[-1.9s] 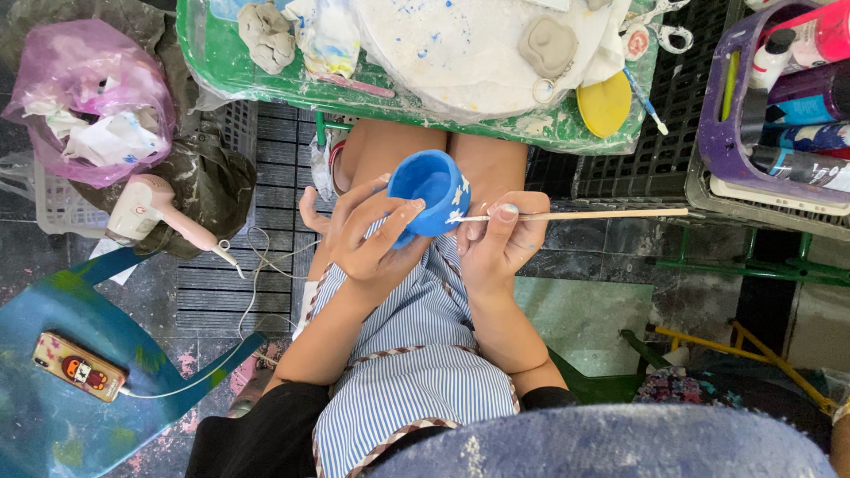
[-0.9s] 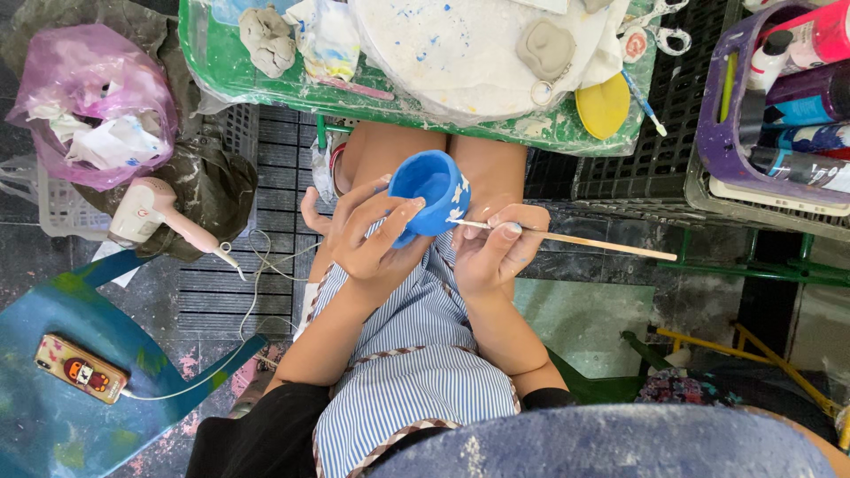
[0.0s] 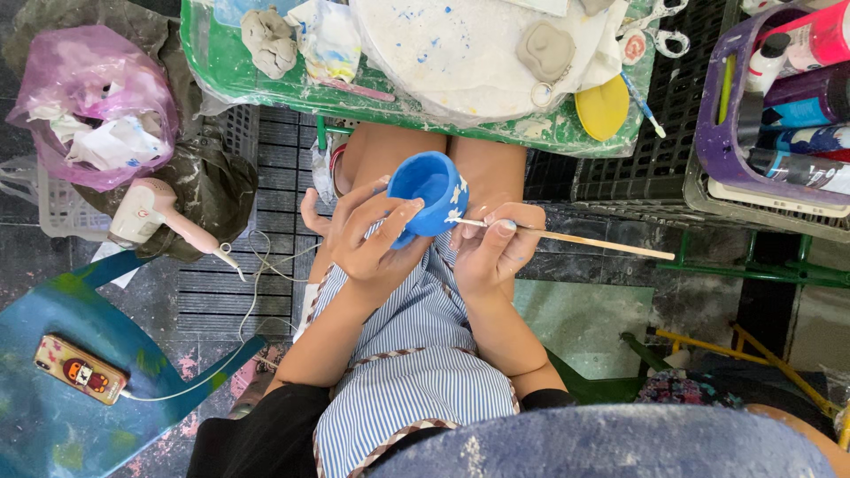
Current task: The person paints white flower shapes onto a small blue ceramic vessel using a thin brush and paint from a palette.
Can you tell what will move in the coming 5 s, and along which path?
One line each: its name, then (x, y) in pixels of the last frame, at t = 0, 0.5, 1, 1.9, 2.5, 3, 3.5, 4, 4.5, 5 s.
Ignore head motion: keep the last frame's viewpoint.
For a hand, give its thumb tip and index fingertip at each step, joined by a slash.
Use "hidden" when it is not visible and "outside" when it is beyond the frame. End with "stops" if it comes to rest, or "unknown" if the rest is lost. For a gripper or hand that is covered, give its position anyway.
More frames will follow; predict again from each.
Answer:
small blue ceramic cup with white flowers: (428, 194) (428, 194) (421, 195) (391, 219) (431, 206) (450, 202) stops
thin wooden paintbrush: (564, 238) (564, 238) (630, 215) outside (558, 186) (575, 254) (573, 249) (573, 253) (577, 246) (581, 231)
left hand: (440, 217)/(418, 204) (438, 217)/(417, 203) (427, 222)/(403, 200) (395, 235)/(369, 214) (429, 231)/(411, 195) (449, 230)/(436, 203) stops
right hand: (505, 225)/(496, 217) (503, 221)/(496, 216) (590, 181)/(579, 182) outside (525, 180)/(518, 174) (517, 242)/(512, 231) (508, 232)/(506, 225) (507, 229)/(505, 225) (513, 229)/(509, 222) (530, 224)/(519, 219)

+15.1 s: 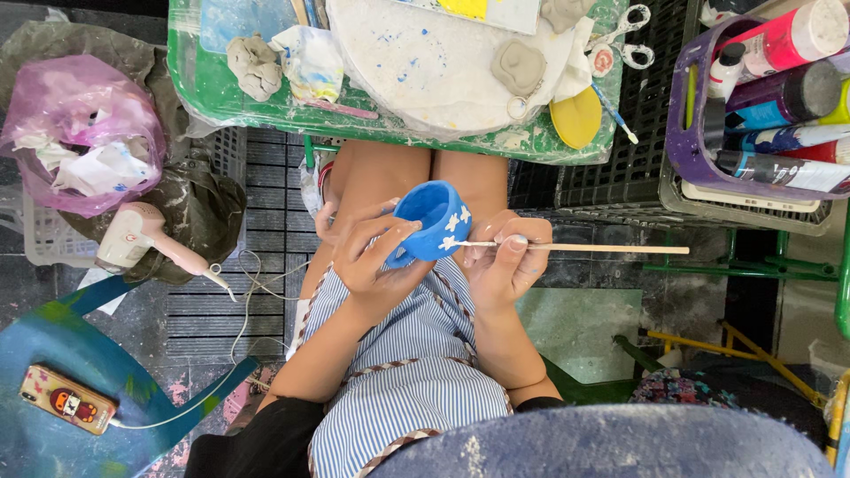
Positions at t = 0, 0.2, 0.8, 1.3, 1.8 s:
small blue ceramic cup with white flowers: (432, 220) (432, 220) (433, 220) (429, 217) (407, 194)
thin wooden paintbrush: (571, 247) (571, 244) (575, 245) (565, 247) (459, 244)
left hand: (440, 242)/(418, 224) (440, 242)/(416, 225) (441, 242)/(417, 225) (439, 241)/(413, 221) (423, 222)/(385, 196)
right hand: (516, 241)/(504, 237) (520, 241)/(506, 236) (518, 238)/(506, 232) (528, 244)/(512, 236) (407, 237)/(452, 204)

